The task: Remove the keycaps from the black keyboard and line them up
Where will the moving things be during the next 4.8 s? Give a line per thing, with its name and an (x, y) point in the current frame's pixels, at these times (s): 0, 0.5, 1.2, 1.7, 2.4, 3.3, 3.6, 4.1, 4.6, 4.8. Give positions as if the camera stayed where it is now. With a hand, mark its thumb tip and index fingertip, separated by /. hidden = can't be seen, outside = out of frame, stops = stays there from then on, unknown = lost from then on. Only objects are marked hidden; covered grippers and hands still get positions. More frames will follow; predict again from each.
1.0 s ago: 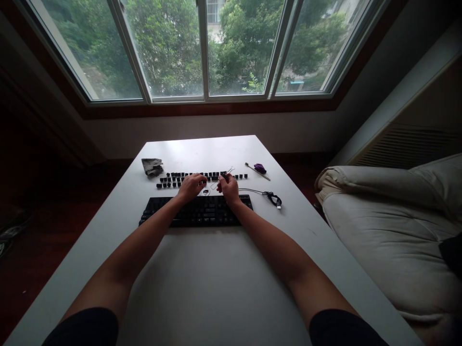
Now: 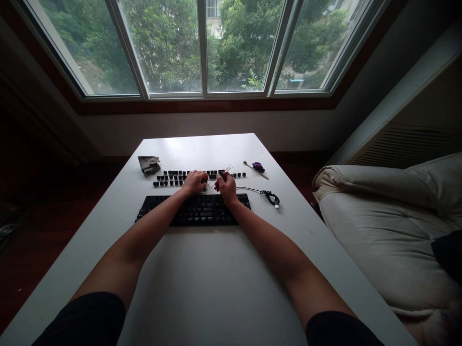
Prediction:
wire keycap puller with black handle: (221, 175) (221, 175) (217, 176) (200, 190) (203, 195) (204, 195) (206, 193) (209, 188) (214, 185) (214, 184)
left hand: (206, 183)/(209, 179) (202, 182)/(205, 179) (201, 181)/(203, 180) (196, 196)/(198, 196) (203, 205)/(205, 203) (202, 207)/(205, 205) (203, 206)/(204, 205) (203, 202)/(205, 199) (205, 201)/(210, 197) (205, 201)/(210, 197)
right hand: (218, 174)/(220, 178) (217, 174)/(219, 178) (213, 176)/(215, 179) (199, 196)/(201, 197) (201, 202)/(204, 201) (202, 202)/(202, 201) (203, 200)/(203, 199) (206, 194)/(209, 194) (209, 186)/(212, 189) (208, 187)/(212, 189)

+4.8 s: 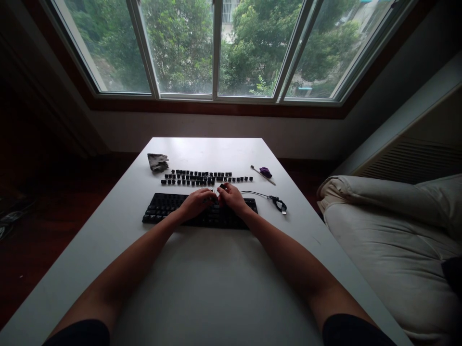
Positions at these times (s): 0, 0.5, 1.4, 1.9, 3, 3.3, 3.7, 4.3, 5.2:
wire keycap puller with black handle: (223, 186) (224, 188) (234, 182) (233, 181) (230, 186) (227, 188) (226, 189) (228, 188) (218, 194)
black keycap: (216, 197) (210, 193) (217, 182) stops
left hand: (213, 202)/(218, 199) (212, 195)/(215, 192) (217, 184)/(219, 181) (218, 183)/(219, 181) outside (204, 345)/(207, 333) (205, 292)/(207, 284) (204, 235)/(207, 227) (211, 206)/(213, 206)
right hand: (217, 188)/(220, 191) (218, 190)/(220, 192) (229, 182)/(230, 186) (228, 182)/(230, 186) (223, 186)/(226, 187) (220, 189)/(223, 186) (221, 193)/(223, 187) (220, 187)/(225, 188) (215, 200)/(217, 198)

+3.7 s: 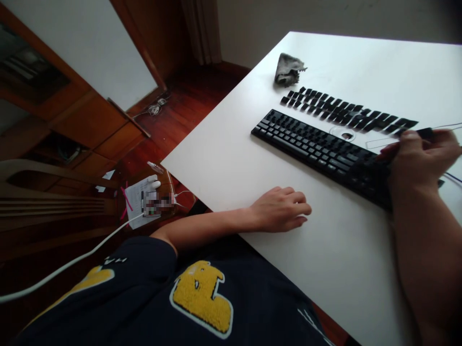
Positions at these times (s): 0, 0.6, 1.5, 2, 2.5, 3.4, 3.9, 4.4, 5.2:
wire keycap puller with black handle: (420, 136) (429, 135) (397, 137) outside outside (399, 138) (390, 138) (384, 140) (393, 138)
left hand: (306, 220)/(306, 216) (325, 176)/(335, 171) (355, 151)/(355, 154) (360, 158)/(354, 156) (357, 158)/(354, 156) (357, 153)/(355, 156) stops
right hand: (407, 137)/(409, 132) (412, 128)/(412, 135) (384, 143)/(384, 144) outside outside (398, 129)/(384, 142) (380, 148)/(373, 149) (370, 154)/(370, 151) (379, 145)/(379, 145)

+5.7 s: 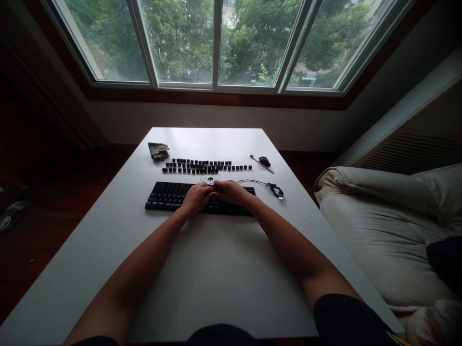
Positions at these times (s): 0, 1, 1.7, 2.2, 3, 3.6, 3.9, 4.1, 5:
wire keycap puller with black handle: (215, 185) (221, 181) (217, 184) (218, 183) (218, 184) (228, 176) (232, 173) stops
black keycap: hidden hidden hidden hidden hidden hidden hidden (222, 188) (220, 178)
left hand: (214, 193)/(213, 194) (213, 194)/(215, 194) (214, 193)/(214, 195) (215, 193)/(214, 195) (214, 194)/(214, 194) (216, 194)/(215, 194) (220, 197)/(220, 192) (221, 194)/(223, 190) (220, 174)/(221, 181)
right hand: (214, 195)/(214, 192) (218, 182)/(220, 185) (214, 191)/(215, 190) (214, 194)/(216, 192) (215, 190)/(217, 189) (224, 175)/(225, 179) (232, 169)/(232, 174) (233, 168)/(232, 173) (224, 179)/(223, 175)

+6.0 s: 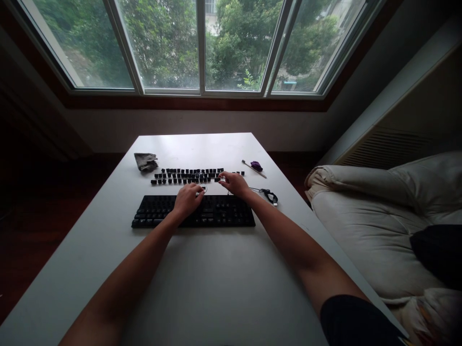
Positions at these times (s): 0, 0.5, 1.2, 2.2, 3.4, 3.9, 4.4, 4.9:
wire keycap puller with black handle: (227, 183) (225, 181) (226, 185) (218, 181) (216, 195) (219, 190) (223, 185) (230, 179)
black keycap: hidden hidden hidden hidden hidden (217, 204) (219, 198) (221, 189)
left hand: (205, 192)/(205, 194) (203, 198)/(204, 197) (200, 198)/(201, 197) (207, 191)/(207, 192) (210, 208)/(212, 206) (214, 205)/(213, 204) (217, 199)/(217, 197) (220, 191)/(222, 190)
right hand: (220, 183)/(219, 179) (217, 182)/(216, 177) (224, 177)/(218, 182) (222, 182)/(219, 180) (214, 202)/(215, 201) (215, 198)/(216, 198) (219, 192)/(220, 192) (225, 183)/(227, 186)

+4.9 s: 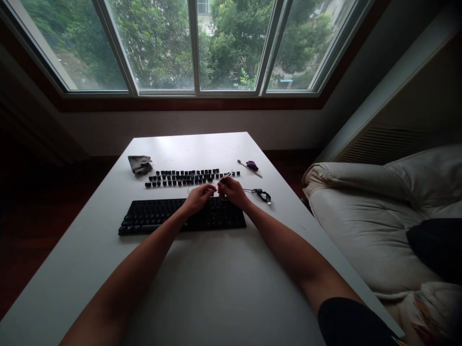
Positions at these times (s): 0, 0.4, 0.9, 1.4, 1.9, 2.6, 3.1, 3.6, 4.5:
wire keycap puller with black handle: (223, 180) (224, 178) (226, 177) (222, 180) (218, 176) (219, 178) (233, 169) (238, 169) (226, 173)
black keycap: (215, 190) (214, 190) (216, 189) (213, 190) (213, 192) (216, 192) (212, 182) (219, 177) (217, 181)
left hand: (214, 192)/(217, 191) (214, 188)/(216, 190) (214, 185)/(217, 188) (212, 187)/(213, 189) (212, 189)/(212, 189) (216, 195)/(215, 192) (212, 185)/(212, 183) (217, 181)/(221, 177) (211, 188)/(215, 187)
right hand: (219, 184)/(221, 186) (220, 184)/(221, 185) (223, 178)/(221, 183) (217, 179)/(218, 185) (218, 180)/(217, 185) (218, 180)/(218, 184) (231, 170)/(229, 174) (236, 168)/(234, 172) (223, 180)/(224, 178)

